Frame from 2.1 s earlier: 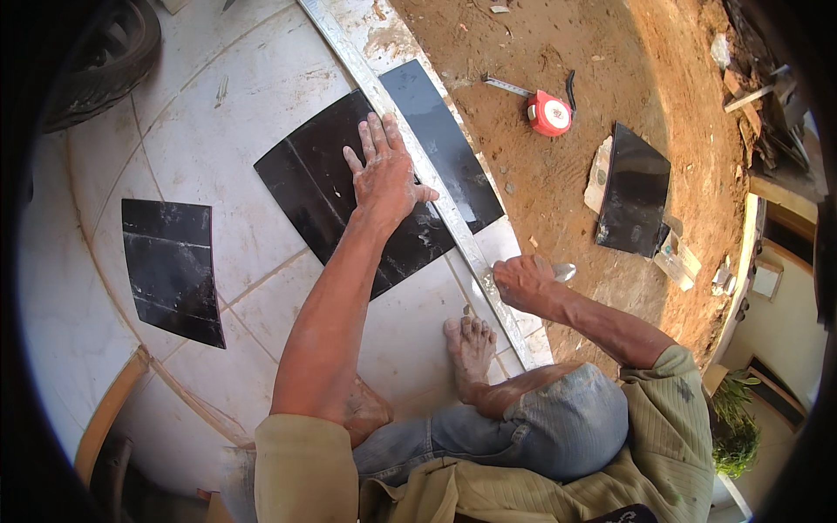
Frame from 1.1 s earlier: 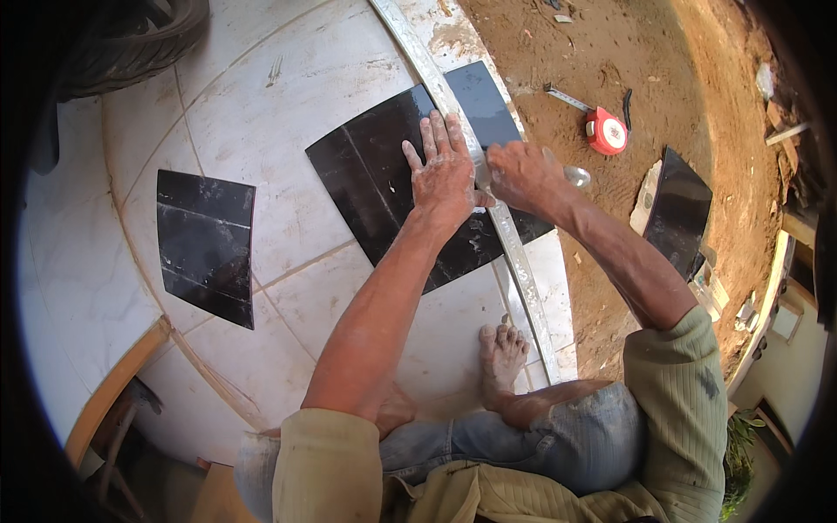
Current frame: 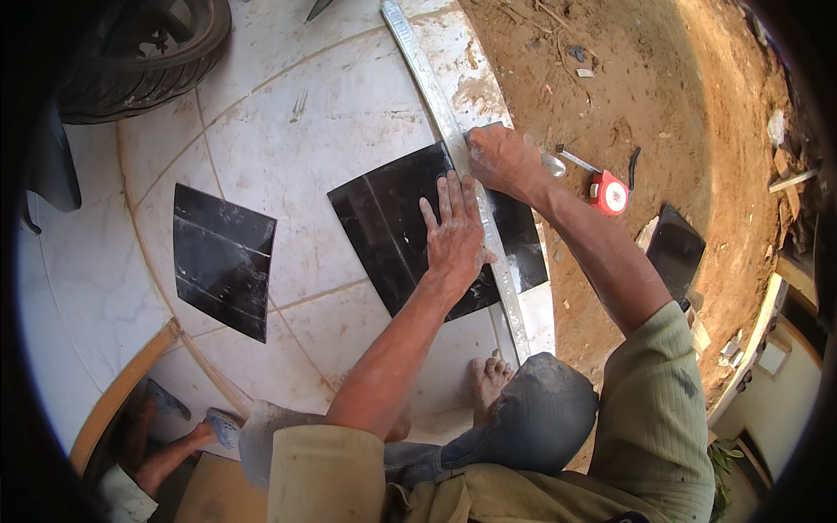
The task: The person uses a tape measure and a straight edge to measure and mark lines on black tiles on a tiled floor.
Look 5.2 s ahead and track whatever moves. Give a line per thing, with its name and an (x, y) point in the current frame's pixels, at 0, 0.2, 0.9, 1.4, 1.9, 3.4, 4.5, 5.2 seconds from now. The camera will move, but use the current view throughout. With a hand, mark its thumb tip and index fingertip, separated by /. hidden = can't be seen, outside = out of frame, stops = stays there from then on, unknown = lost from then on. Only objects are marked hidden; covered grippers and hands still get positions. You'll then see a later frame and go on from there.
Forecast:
metal straight edge: (479, 196) (486, 201) (491, 177) (484, 185) (492, 187) (670, 279) (701, 308) (620, 258)
metal tile scoring cutter: (517, 153) (518, 161) (547, 177) (517, 162) (580, 347) (634, 259) (643, 229) (593, 224)
left hand: (495, 260)/(466, 183) (491, 260)/(462, 186) (496, 262)/(465, 185) (494, 264)/(462, 193) (494, 263)/(464, 187) (460, 249)/(456, 176) (284, 259)/(273, 209) (314, 309)/(295, 269)
right hand: (481, 158)/(482, 156) (473, 166)/(479, 158) (512, 180)/(520, 168) (473, 158)/(479, 151) (535, 336)/(538, 332) (627, 260)/(640, 263) (641, 226)/(654, 228) (576, 214)/(589, 208)

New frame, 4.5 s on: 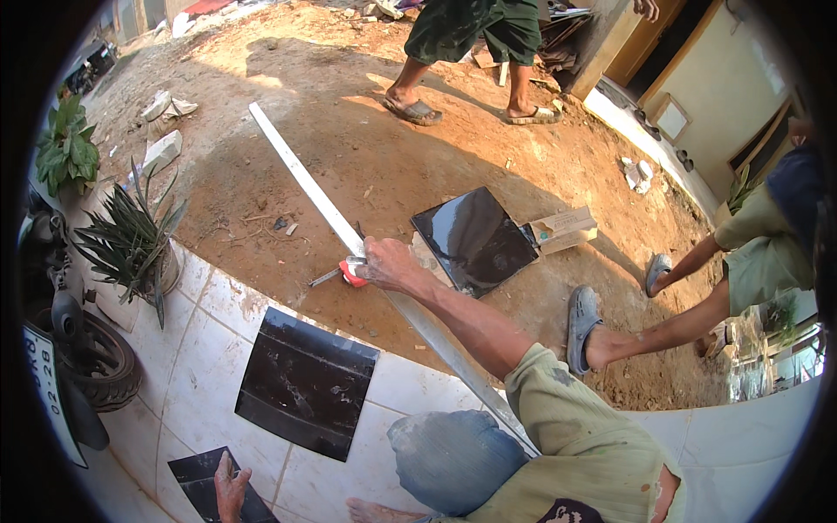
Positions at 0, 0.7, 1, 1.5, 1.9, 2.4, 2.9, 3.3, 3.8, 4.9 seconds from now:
metal straight edge: (366, 258) (344, 291) (331, 292) (332, 302) (298, 294) stops
large black tile with scored lines: (307, 380) (307, 380) (307, 380) (307, 380) (300, 385) (304, 386) (304, 388) (297, 389) (285, 407) (219, 403)
metal tile scoring cutter: (366, 263) (369, 293) (353, 291) (365, 318) (381, 351) (381, 341) (390, 351) (390, 356) (389, 359) (286, 345)
left hand: (247, 473)/(223, 450) (287, 491)/(263, 478) (303, 497)/(281, 486) (295, 462)/(279, 459) (292, 450)/(288, 454) (287, 446)/(291, 451) (276, 456)/(275, 454) (269, 437)/(274, 435) (258, 462)/(267, 455) (208, 449)/(220, 448)
right hand: (358, 265)/(375, 252) (352, 301)/(357, 289) (335, 300)/(341, 288) (353, 323)/(356, 313) (382, 354)/(377, 343) (382, 343)/(383, 340) (366, 338)/(372, 335) (367, 352)/(362, 351) (360, 358)/(350, 361) (276, 345)/(271, 349)

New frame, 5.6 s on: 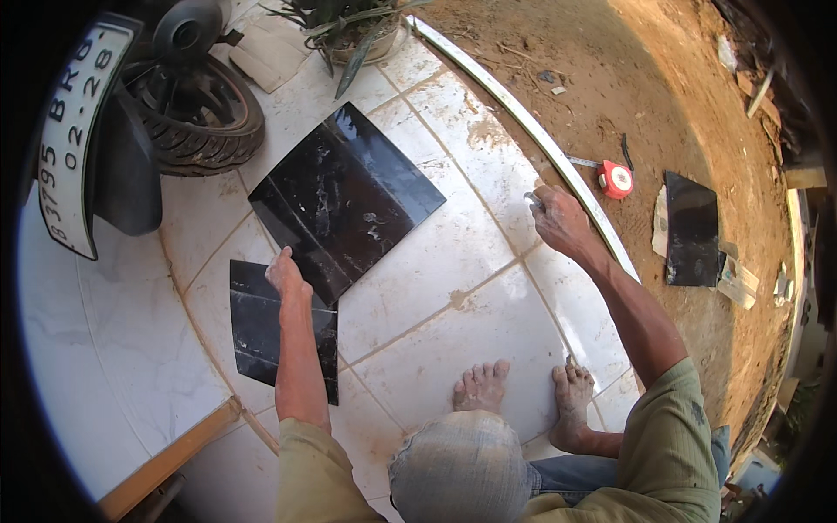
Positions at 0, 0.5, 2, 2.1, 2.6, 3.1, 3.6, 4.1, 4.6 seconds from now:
large glossy black tile: (692, 229) (692, 229) (708, 226) (708, 232) (669, 221) (562, 234) (531, 218) (520, 217) (507, 199)
metal tile scoring cutter: (544, 203) (633, 261) (693, 286) (698, 291) (722, 314) (617, 331) (652, 285) (618, 294) (566, 306)
left hand: (286, 248)/(288, 250) (277, 240)/(277, 252) (394, 201)/(392, 187) (424, 206)/(422, 195) (571, 211)/(580, 203) (496, 259)/(503, 238) (460, 265)/(471, 234) (458, 270)/(468, 246) (456, 269)/(467, 233)
right hand: (536, 206)/(539, 205) (613, 250)/(624, 247) (718, 257)/(716, 266) (727, 273)/(724, 283) (709, 297)/(702, 295) (609, 304)/(600, 315) (638, 263)/(625, 268) (607, 274)/(615, 265) (542, 304)/(577, 290)

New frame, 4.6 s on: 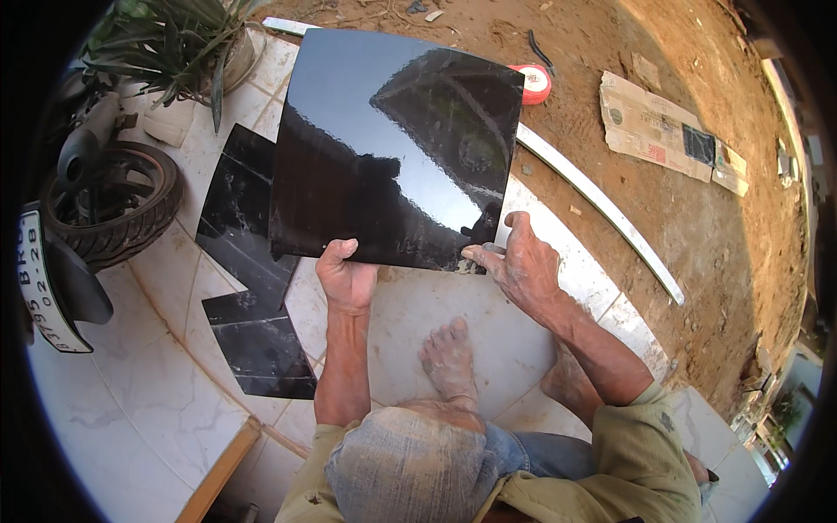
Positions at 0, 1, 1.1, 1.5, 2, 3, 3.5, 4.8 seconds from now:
large glossy black tile: (396, 154) (391, 145) (393, 145) (392, 140) (387, 152) (427, 223) (430, 219) (425, 207)
metal tile scoring cutter: (500, 248) (496, 273) (507, 275) (499, 229) (548, 210) hidden hidden (494, 147)
left hand: (351, 248)/(354, 207) (353, 240)/(350, 200) (348, 239)/(346, 198) (356, 243)/(353, 201) (357, 250)/(352, 210) (421, 339)/(441, 311) (425, 329)/(444, 326) (444, 321)/(444, 340)
right hand: (469, 255)/(509, 227) (475, 284)/(509, 240) (485, 295)/(518, 247) (459, 239)/(515, 201) (522, 208)/(528, 203) (512, 168)/(517, 183) (499, 155)/(512, 166) (501, 149)/(490, 141)

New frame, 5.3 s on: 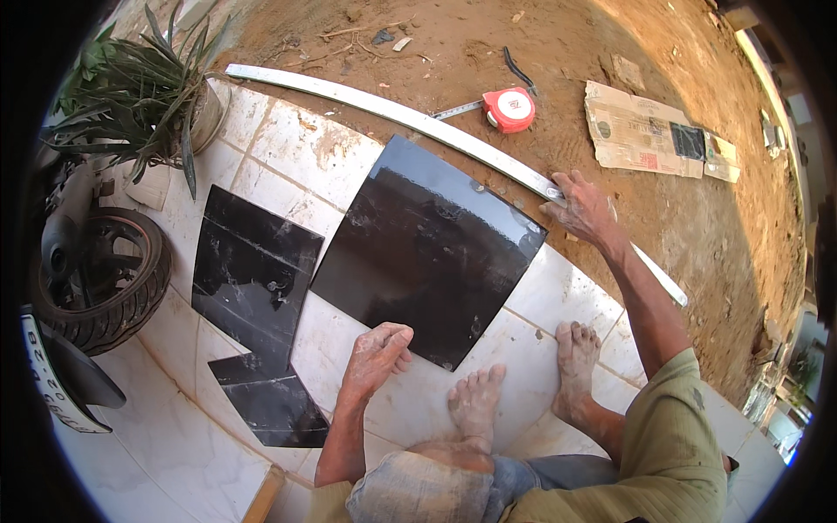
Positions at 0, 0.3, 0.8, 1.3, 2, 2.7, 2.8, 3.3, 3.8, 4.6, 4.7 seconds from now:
metal straight edge: (487, 154) (488, 157) (481, 217) (477, 227) (460, 213) (474, 234) (473, 235) (473, 229) (461, 223) (442, 214) (440, 214)
red tape measure: (510, 110) (510, 110) (510, 110) (510, 110) (510, 110) (510, 110) (510, 110) (510, 110) (510, 110) (498, 104) (479, 105)
metal tile scoring cutter: (569, 200) (564, 210) (561, 287) (561, 293) (569, 299) (562, 303) (561, 303) (561, 302) (575, 164) (555, 129) (539, 124)
left hand: (410, 329)/(412, 333) (345, 255)/(346, 252) (368, 168)/(337, 134) (362, 167)/(342, 146) (371, 173)/(351, 149) (366, 180)/(336, 151) (362, 180)/(333, 152) (401, 206)/(371, 172) unknown
right hand: (551, 201)/(561, 186) (552, 216)/(558, 196) (541, 289)/(543, 266) (539, 294)/(541, 269) (544, 302)/(547, 273) (540, 310)/(542, 280) (538, 310)/(541, 280) (537, 307)/(540, 279) (544, 167)/(572, 137) (487, 125)/(505, 81) (473, 126)/(488, 79)

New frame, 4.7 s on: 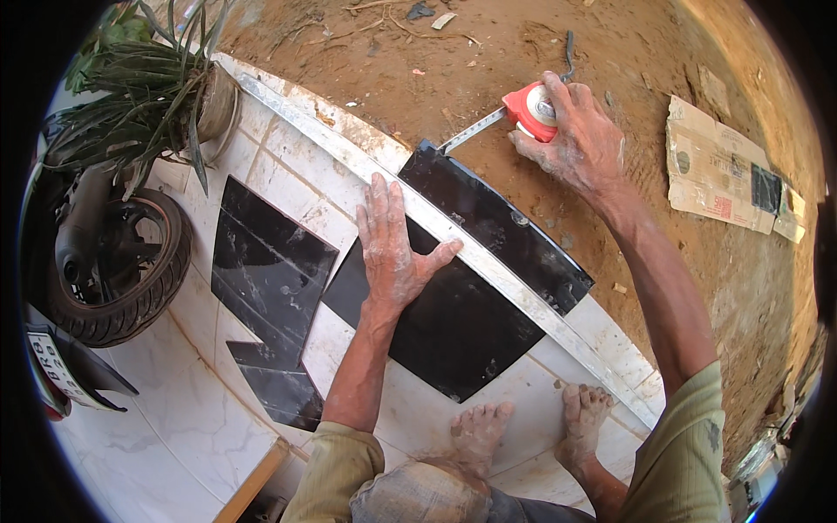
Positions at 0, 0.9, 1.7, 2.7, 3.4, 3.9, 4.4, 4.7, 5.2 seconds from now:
metal straight edge: (468, 251) (477, 262) (474, 251) (472, 262) (470, 263) (471, 263) stops
red tape measure: (535, 111) (470, 112) (493, 130) (486, 131) (483, 131) (481, 128) stops
metal tile scoring cutter: (609, 146) (560, 134) (581, 153) (577, 151) (574, 150) (570, 147) stops
left hand: (458, 244)/(395, 185) (461, 249)/(410, 185) (488, 285)/(481, 239) (435, 249)/(366, 201) (434, 244)/(383, 196) (433, 243)/(383, 194) (436, 252)/(382, 193) unknown
right hand: (526, 135)/(550, 77) (467, 145)/(476, 84) (492, 158)/(496, 94) (484, 158)/(493, 99) (479, 160)/(489, 97) stops

